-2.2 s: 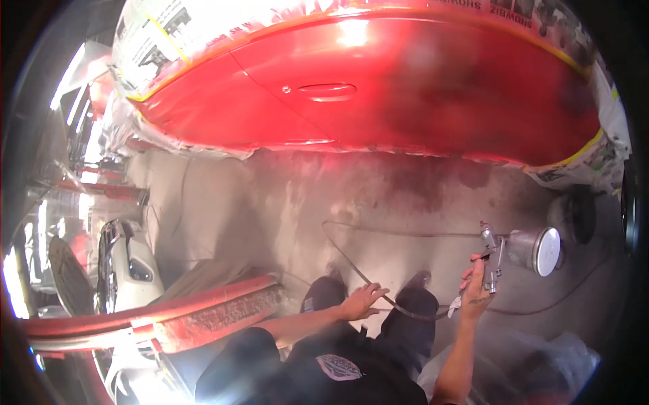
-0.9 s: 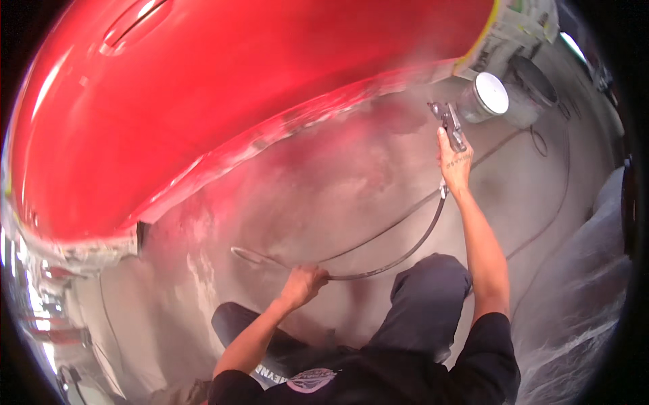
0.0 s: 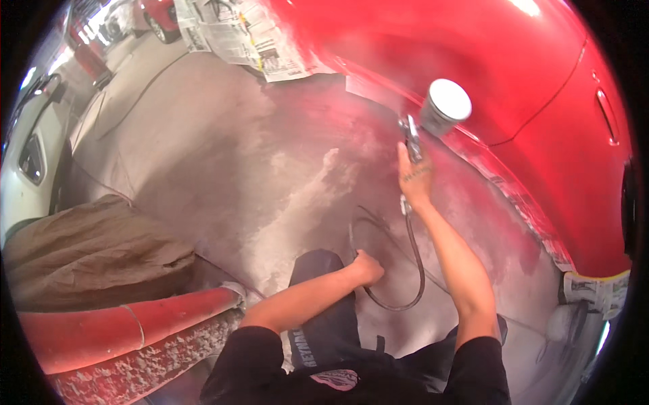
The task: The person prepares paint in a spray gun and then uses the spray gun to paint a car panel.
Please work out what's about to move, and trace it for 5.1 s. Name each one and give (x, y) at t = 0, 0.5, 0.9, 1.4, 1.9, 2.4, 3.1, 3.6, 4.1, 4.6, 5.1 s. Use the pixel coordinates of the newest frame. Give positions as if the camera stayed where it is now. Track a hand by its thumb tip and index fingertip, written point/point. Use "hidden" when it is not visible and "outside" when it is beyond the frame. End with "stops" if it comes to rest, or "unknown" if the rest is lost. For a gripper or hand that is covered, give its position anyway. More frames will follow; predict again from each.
metal spray gun with paint cup: (430, 119) (342, 82) (441, 192) (445, 262) (435, 284) (429, 303) (426, 313) (426, 308) (413, 291) (424, 293) (420, 282)
black air hose: (393, 308) (397, 274) (394, 321) (416, 335) (433, 337) (439, 341) (440, 357) (425, 354) (383, 323) (380, 325) (403, 337)
left hand: (365, 281)/(369, 275) (370, 267)/(374, 265) (367, 270)/(367, 268) (409, 233)/(411, 221) (451, 298)/(455, 259) (448, 305)/(441, 279) (446, 325)/(441, 295) (448, 322)/(439, 286) outside unknown
right hand: (402, 145)/(407, 148) (329, 117)/(334, 119) (415, 226)/(421, 220) (429, 287)/(435, 271) (419, 308)/(419, 290) (420, 328)/(413, 307) (409, 335)/(405, 324) (408, 329)/(403, 317) (415, 322)/(412, 304) (421, 325)/(420, 308) (420, 318)/(417, 301)

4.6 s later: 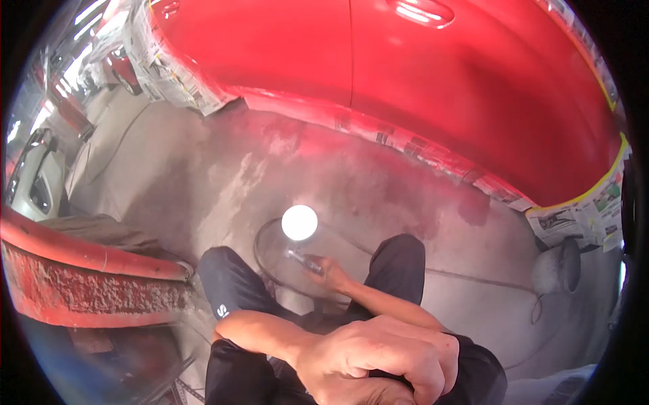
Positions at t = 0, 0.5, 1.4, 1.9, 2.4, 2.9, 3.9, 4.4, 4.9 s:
metal spray gun with paint cup: (300, 240) (293, 231) (261, 256) (177, 251) (123, 284) (176, 325) (190, 332) (193, 334) (203, 316)
black air hose: (262, 268) (293, 287) (330, 293) (318, 290) (285, 243) (267, 226) (292, 214) (225, 217) (217, 227)
left hand: (401, 404)/outside (320, 250)/(311, 217) (268, 247)/(246, 215) (172, 238)/(138, 212) (110, 272)/(84, 269) (169, 318)/(154, 328) (183, 328)/(170, 337) (186, 331)/(173, 340) (195, 314)/(185, 326)
right hand: (306, 272)/(304, 256) (304, 266)/(304, 253) (298, 278)/(289, 265) (314, 293)/(295, 293) (293, 253)/(293, 248) (271, 234)/(261, 226) (292, 221)/(280, 212) (272, 249)/(257, 241) (303, 255)/(296, 248)

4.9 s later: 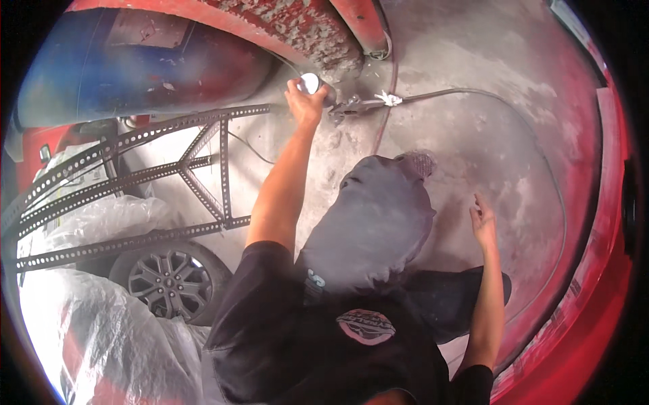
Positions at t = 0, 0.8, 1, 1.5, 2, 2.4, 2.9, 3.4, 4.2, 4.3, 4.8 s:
metal spray gun with paint cup: (330, 96) (354, 83) (350, 84) (366, 80) stops
black air hose: (492, 96) (523, 98) (523, 100) (580, 209) stops
left hand: (326, 87)/(297, 82) (348, 75)/(322, 66) (347, 79)/(318, 66) (378, 118)/(383, 104) (421, 161)/(435, 121) (332, 271)/(344, 241) (249, 242)/(263, 222) (272, 217)/(276, 210) unknown
right hand: (471, 208)/(476, 192) (475, 227)/(482, 215) (472, 226)/(478, 213) (467, 231)/(474, 223) (445, 280)/(454, 267) outside/(411, 392) (354, 385)/(353, 379) outside/(429, 399) (608, 207)/(598, 206) (619, 166)/(611, 165) unknown

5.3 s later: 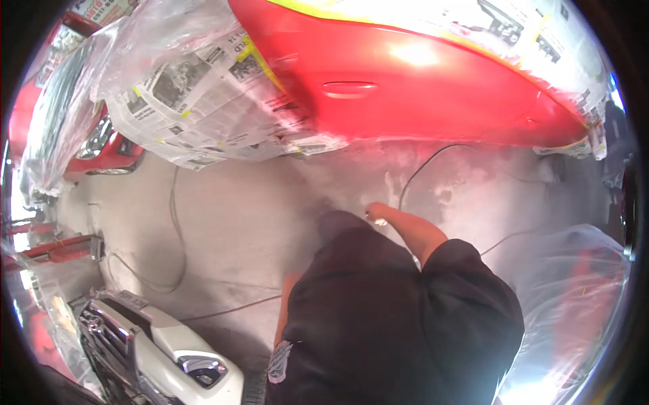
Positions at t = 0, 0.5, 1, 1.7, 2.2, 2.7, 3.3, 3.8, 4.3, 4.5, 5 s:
left hand: (303, 275)/(303, 273) (270, 245)/(270, 242) (239, 244)/(238, 243) (218, 254)/(218, 254) (226, 247)/(226, 245) (225, 236)/(227, 232) (214, 226)/(223, 219) (210, 222)/(224, 213) (232, 206)/(237, 215) (229, 210)/(236, 214) (227, 199)/(233, 201)
right hand: (368, 217)/(366, 216) (322, 211)/(325, 213) (335, 280)/(334, 277) (302, 284)/(304, 281) (322, 287)/(322, 284) (301, 276)/(304, 271) (282, 262)/(287, 258) (284, 267)/(289, 263) (282, 268)/(288, 266) (285, 263)/(291, 260) (290, 261)/(296, 256)

